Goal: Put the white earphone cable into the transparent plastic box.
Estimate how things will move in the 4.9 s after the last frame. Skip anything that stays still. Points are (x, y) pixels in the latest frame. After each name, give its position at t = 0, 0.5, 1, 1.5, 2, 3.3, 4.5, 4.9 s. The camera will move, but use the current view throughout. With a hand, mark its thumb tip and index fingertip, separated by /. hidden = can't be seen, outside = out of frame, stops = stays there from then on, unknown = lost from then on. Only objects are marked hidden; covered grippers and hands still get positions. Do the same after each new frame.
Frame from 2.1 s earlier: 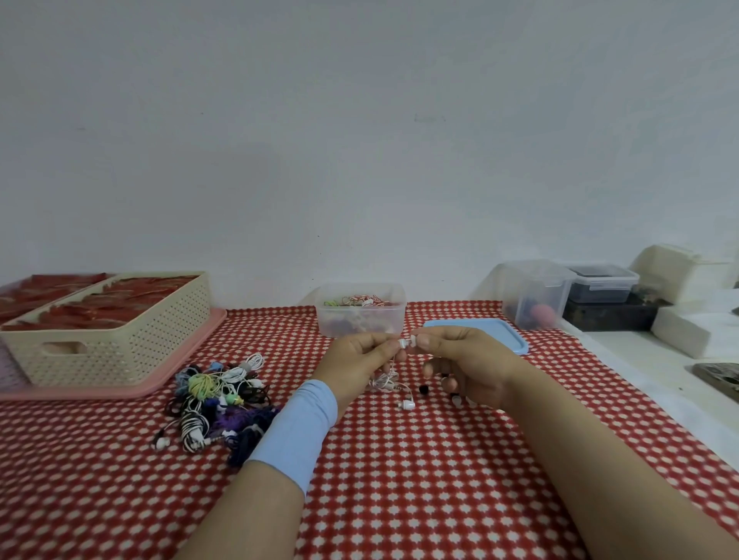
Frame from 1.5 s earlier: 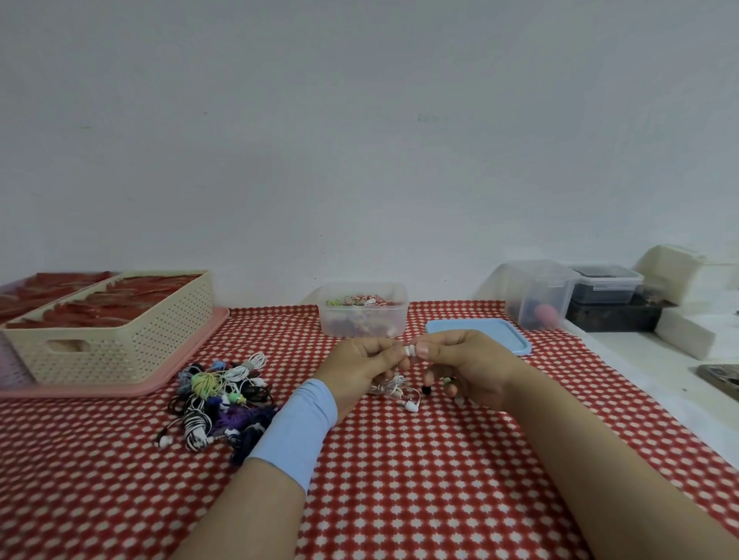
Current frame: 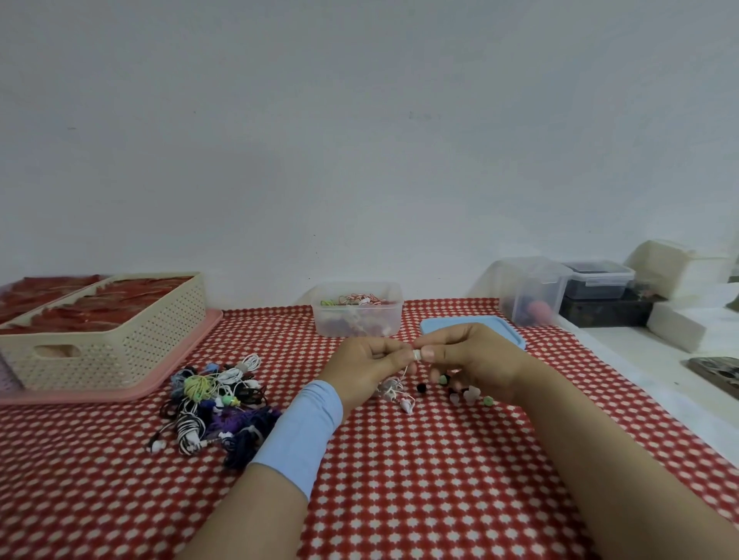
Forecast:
white earphone cable: (396, 388) (403, 389) (398, 384) (402, 383) (406, 371) (407, 393) (392, 395) (393, 396)
left hand: (412, 349)/(419, 354) (406, 354)/(410, 332) (401, 363)/(396, 349) (401, 353)/(410, 343) (409, 355)/(418, 351) (401, 349)/(411, 343) (397, 353)/(404, 359) (398, 352)/(407, 358)
right hand: (420, 354)/(408, 351) (466, 346)/(460, 348) (475, 368)/(469, 362) (427, 346)/(419, 347) (423, 340)/(419, 340) (413, 346)/(400, 347) (402, 354)/(401, 346) (408, 346)/(397, 341)

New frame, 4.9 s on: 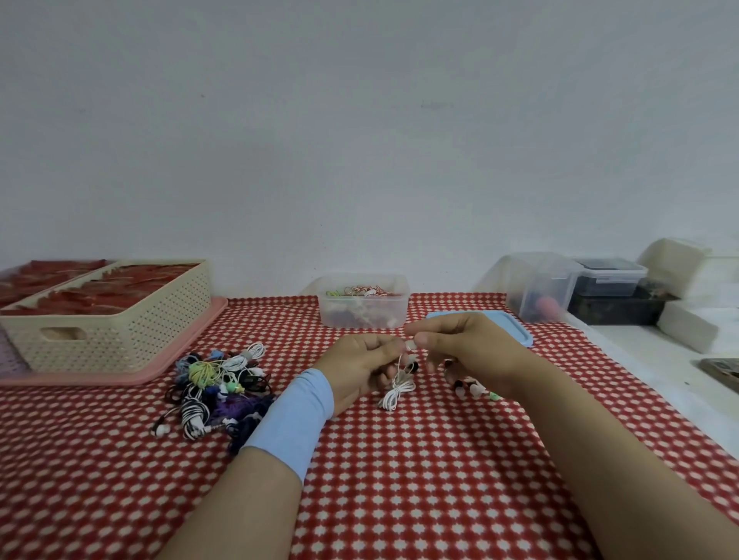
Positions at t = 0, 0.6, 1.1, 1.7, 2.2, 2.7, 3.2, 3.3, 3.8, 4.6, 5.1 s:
white earphone cable: (398, 388) (400, 389) (397, 388) (371, 378) (368, 378) (363, 386) (368, 259) (365, 265) (340, 291) (356, 291) (356, 291)
white earphone cable: (245, 358) (245, 358) (245, 358) (245, 358) (245, 358) (245, 358) hidden hidden hidden (239, 354) (248, 296)
left hand: (405, 344)/(413, 350) (405, 357)/(413, 363) (392, 338)/(400, 341) (370, 341)/(371, 328) (357, 345)/(364, 329) (348, 332)/(352, 327) (343, 263)/(345, 256) (342, 267)/(345, 263) (331, 285)/(339, 294) (234, 363)/(213, 365) (231, 293)/(244, 294)
right hand: (415, 338)/(404, 332) (408, 350)/(403, 357) (417, 325)/(408, 324) (396, 374)/(383, 361) (381, 365)/(371, 362) (352, 376)/(370, 375) (374, 258)/(373, 257) (369, 260)/(367, 261) (355, 291)/(346, 295) (248, 350)/(221, 343) (256, 299)/(257, 309)

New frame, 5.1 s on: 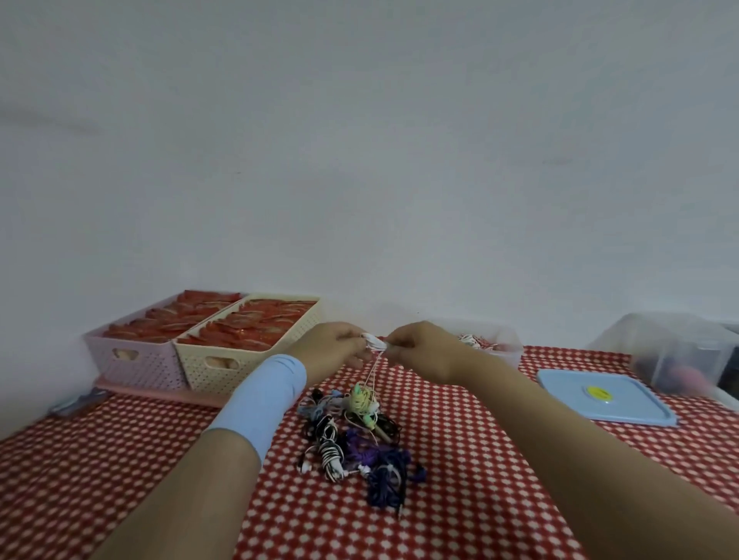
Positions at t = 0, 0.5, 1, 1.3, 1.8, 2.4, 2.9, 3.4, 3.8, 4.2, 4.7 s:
white earphone cable: (374, 344) (385, 309) (437, 350) (503, 398) (529, 420) (529, 421) (519, 422) (539, 426) (541, 428) (516, 423) (515, 419)
translucent white ear tip: hidden hidden hidden hidden hidden hidden outside outside (621, 552) hidden hidden
left hand: (365, 343)/(374, 343) (353, 399)/(359, 360) (432, 368)/(433, 377) (504, 408)/(510, 413) (514, 439)/(522, 430) (522, 446)/(526, 437) (502, 419)/(512, 418) (525, 439)/(528, 434) (524, 437)/(527, 432) (492, 411)/(499, 407) (499, 407)/(506, 397)
right hand: (385, 348)/(382, 357) (384, 314)/(379, 322) (452, 348)/(449, 351) (514, 391)/(512, 386) (593, 436)/(585, 433) (603, 453)/(596, 445) (546, 446)/(535, 439) (633, 546)/(647, 541) (620, 539)/(612, 527) (565, 437)/(539, 427) (525, 412)/(521, 403)

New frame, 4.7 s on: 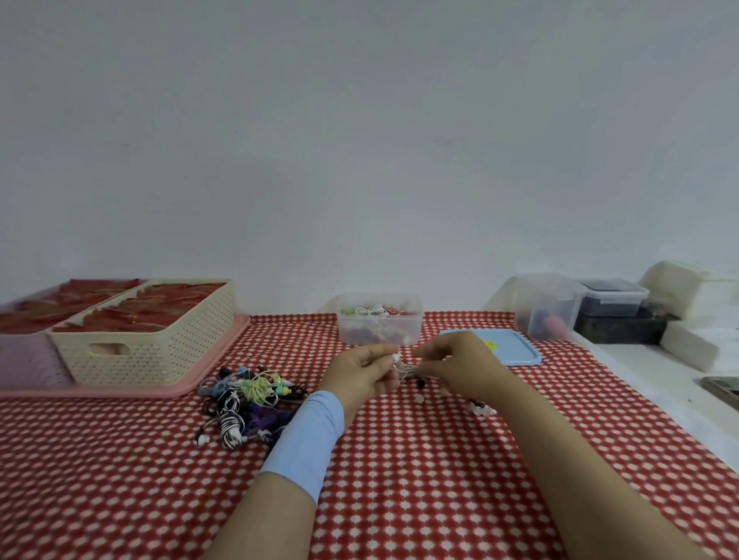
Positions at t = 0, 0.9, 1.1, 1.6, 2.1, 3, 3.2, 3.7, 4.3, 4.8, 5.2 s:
white earphone cable: (408, 371) (415, 382) (416, 387) (422, 400) (421, 395) (408, 409) (403, 396) (396, 376) (393, 378) (402, 382) (417, 382)
translucent white ear tip: hidden (412, 359) (414, 363) (409, 360) (409, 360) (403, 363) (394, 344) hidden hidden hidden hidden
left hand: (392, 361)/(400, 352) (404, 365)/(411, 359) (406, 370)/(413, 367) (404, 364)/(411, 361) (401, 365)/(404, 363) (400, 368)/(402, 362) (386, 349)/(388, 344) (366, 361)/(362, 351) (388, 383)/(397, 372) (401, 409)/(402, 401) (404, 386)/(410, 375)
right hand: (417, 364)/(414, 356) (413, 361)/(398, 362) (412, 364)/(401, 368) (409, 359)/(397, 358) (409, 364)/(406, 357) (405, 359)/(399, 359) (401, 378)/(403, 377) (414, 363)/(406, 343) (411, 385)/(402, 382) (410, 374)/(411, 368) (415, 361)/(412, 359)

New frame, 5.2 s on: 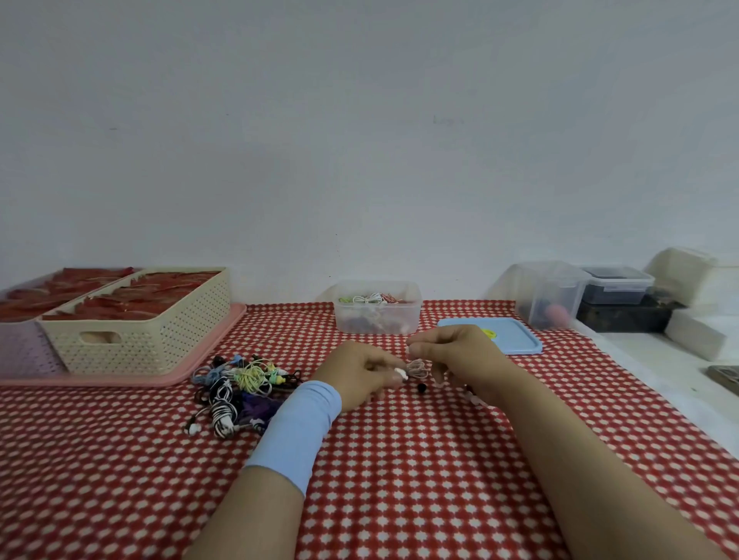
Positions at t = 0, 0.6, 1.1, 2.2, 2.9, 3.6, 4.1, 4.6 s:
white earphone cable: (413, 371) (397, 382) (395, 388) (394, 389) (395, 393) (387, 394) (374, 388) (376, 260)
left hand: (400, 375)/(406, 363) (398, 355)/(405, 352) (397, 356)/(405, 351) (395, 361)/(401, 361) (401, 369)/(407, 365) (375, 344)/(373, 329) (353, 338)/(350, 331) (349, 253)/(347, 251)
right hand: (411, 349)/(409, 347) (410, 350)/(398, 351) (405, 349)/(398, 350) (401, 350)/(396, 342) (405, 361)/(394, 361) (403, 364)/(390, 350) (379, 389)/(379, 386) (387, 263)/(384, 264)

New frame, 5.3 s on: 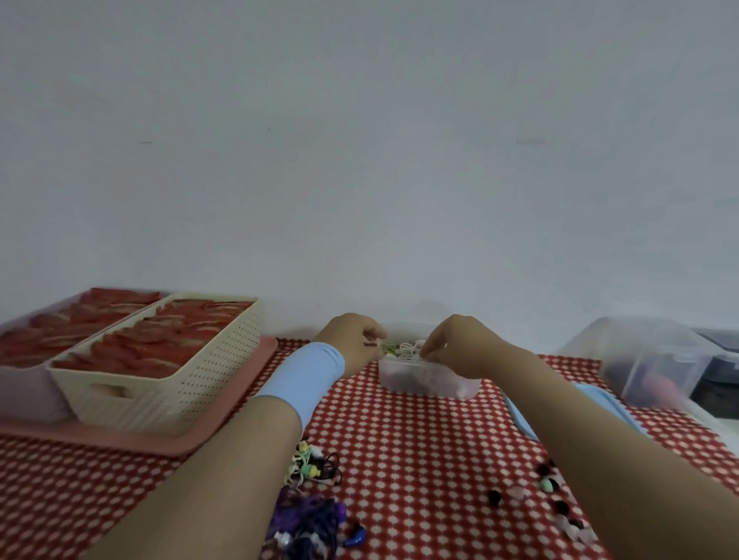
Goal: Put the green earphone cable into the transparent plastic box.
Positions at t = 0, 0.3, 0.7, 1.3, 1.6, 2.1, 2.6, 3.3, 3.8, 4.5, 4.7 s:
green earphone cable: (301, 464) (301, 464) (266, 467) (407, 393) (453, 471) (452, 480) (451, 490) (451, 495) (456, 502) (462, 511) (463, 513)
green ear tip: (547, 486) (547, 486) (547, 486) (547, 486) (547, 486) hidden hidden (485, 440) (488, 446) (495, 450) (496, 448)
left hand: (381, 349)/(386, 336) (335, 385)/(343, 380) (263, 431)/(283, 431) (398, 397)/(385, 397) (440, 449)/(440, 449) (468, 469)/(486, 463) (475, 433)/(487, 429) (467, 428)/(479, 425) (473, 430)/(488, 437) stops
right hand: (426, 354)/(420, 355) (365, 351)/(354, 354) (277, 473)/(285, 449) (412, 403)/(419, 399) (495, 449)/(494, 452) (534, 484)/(524, 475) (488, 440)/(480, 434) (488, 443)/(474, 440) (497, 453)/(478, 446) stops

